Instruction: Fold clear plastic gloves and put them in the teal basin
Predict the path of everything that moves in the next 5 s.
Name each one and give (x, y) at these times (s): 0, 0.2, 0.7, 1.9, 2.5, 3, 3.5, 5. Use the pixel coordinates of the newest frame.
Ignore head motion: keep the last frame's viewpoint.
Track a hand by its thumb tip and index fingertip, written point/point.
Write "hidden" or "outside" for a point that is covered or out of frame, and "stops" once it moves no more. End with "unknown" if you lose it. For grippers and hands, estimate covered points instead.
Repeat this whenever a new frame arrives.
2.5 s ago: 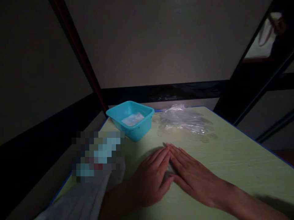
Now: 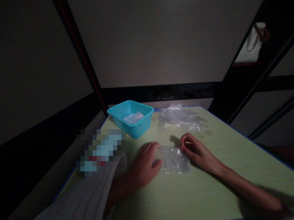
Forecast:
clear plastic glove: (172, 160) (172, 161) (177, 166) (174, 165) (170, 157) (169, 157) (168, 157) (171, 162)
left hand: (157, 161)/(161, 147) (157, 161)/(161, 147) (159, 168)/(171, 161) (162, 169)/(173, 172) (171, 188)/(182, 177) (176, 200)/(184, 179) (176, 200)/(186, 180) (165, 170)/(168, 175)
right hand: (179, 148)/(182, 146) (180, 151)/(183, 146) (185, 162)/(179, 158) (192, 170)/(185, 168) (187, 164)/(186, 170) (188, 163)/(187, 165) (191, 163)/(189, 169) (190, 173)/(188, 178)

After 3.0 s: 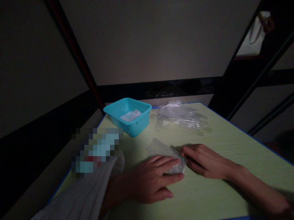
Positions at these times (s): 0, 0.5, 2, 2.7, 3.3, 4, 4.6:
left hand: (174, 199)/(183, 178) (174, 199)/(184, 178) (163, 169)/(166, 173) (168, 188)/(166, 173) (162, 158)/(158, 167) (163, 152)/(160, 151) (162, 150)/(158, 147)
right hand: (187, 160)/(186, 163) (190, 160)/(188, 167) (188, 171)/(187, 176) (187, 167)/(181, 171) (182, 157)/(185, 157) (175, 150)/(178, 146) (174, 166)/(163, 154)

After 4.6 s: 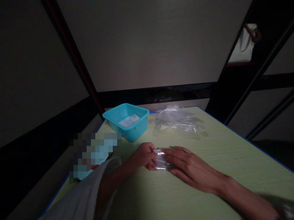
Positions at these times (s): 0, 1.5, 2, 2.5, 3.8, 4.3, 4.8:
clear plastic glove: (162, 159) (166, 161) (165, 158) (166, 157) (166, 157) (166, 152) (171, 153)
left hand: (160, 155)/(156, 151) (171, 183)/(165, 154) (162, 184)/(161, 155) (161, 183)/(165, 156) (164, 158)/(159, 168) unknown
right hand: (171, 171)/(160, 159) (169, 181)/(160, 152) (172, 180)/(163, 150) (175, 166)/(171, 163) (171, 150)/(176, 145) (174, 148)/(180, 149) (175, 146)/(179, 144)

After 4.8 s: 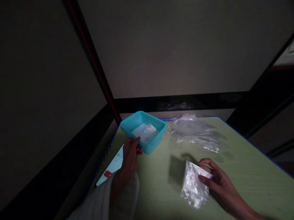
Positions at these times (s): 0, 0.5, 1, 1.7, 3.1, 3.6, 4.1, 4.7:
clear plastic glove: (196, 185) (226, 168) (185, 141) (175, 155) (146, 132) stops
teal plastic basin: (143, 131) (163, 138) (176, 154) (182, 161) (143, 131) stops
clear plastic glove: hidden hidden hidden hidden (194, 133) (199, 137) (191, 172) (190, 189)
left hand: (143, 137)/(137, 143) (159, 155)/(154, 157) (171, 173)/(167, 176) (176, 181)/(171, 183) (144, 141)/(137, 147) (142, 138)/(137, 144) (153, 151)/(156, 156) (166, 173)/(171, 164)
right hand: (200, 175)/(202, 171) (225, 160)/(225, 150) (185, 135)/(181, 125) (168, 142)/(168, 140) (195, 139)/(191, 142) (209, 125)/(206, 131) (189, 171)/(191, 178) (188, 157)/(189, 158)

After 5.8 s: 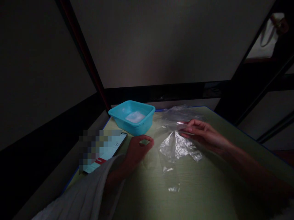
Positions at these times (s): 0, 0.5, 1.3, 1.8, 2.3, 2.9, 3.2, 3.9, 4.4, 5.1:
clear plastic glove: (174, 150) (174, 140) (178, 170) (179, 171) (181, 173) (180, 171) (179, 168) (176, 173) (170, 162) (167, 160)
left hand: (154, 142)/(153, 144) (145, 138)/(149, 139) (158, 141)/(153, 146) (150, 144)/(149, 138) (178, 198)/(175, 170) (161, 175)/(171, 178) (155, 166)/(167, 174) (160, 165)/(166, 170) (178, 200)/(183, 175) (183, 218)/(180, 194)
right hand: (186, 129)/(189, 130) (193, 130)/(195, 133) (183, 137)/(181, 128) (191, 138)/(188, 132) (172, 155)/(164, 146) (169, 154)/(163, 142) (170, 150)/(166, 139) (165, 174)/(159, 147) (168, 155)/(163, 141) (172, 148)/(169, 135)

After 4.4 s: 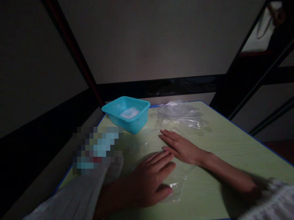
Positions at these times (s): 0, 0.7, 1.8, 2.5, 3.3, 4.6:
left hand: (172, 192)/(177, 168) (176, 208)/(174, 186) (171, 187)/(173, 180) (160, 153)/(159, 148) (173, 208)/(178, 168) (166, 163)/(169, 160)
right hand: (163, 149)/(159, 136) (167, 142)/(165, 130) (167, 142)/(165, 130) (167, 142)/(165, 130) (167, 149)/(165, 129) (170, 144)/(166, 129)

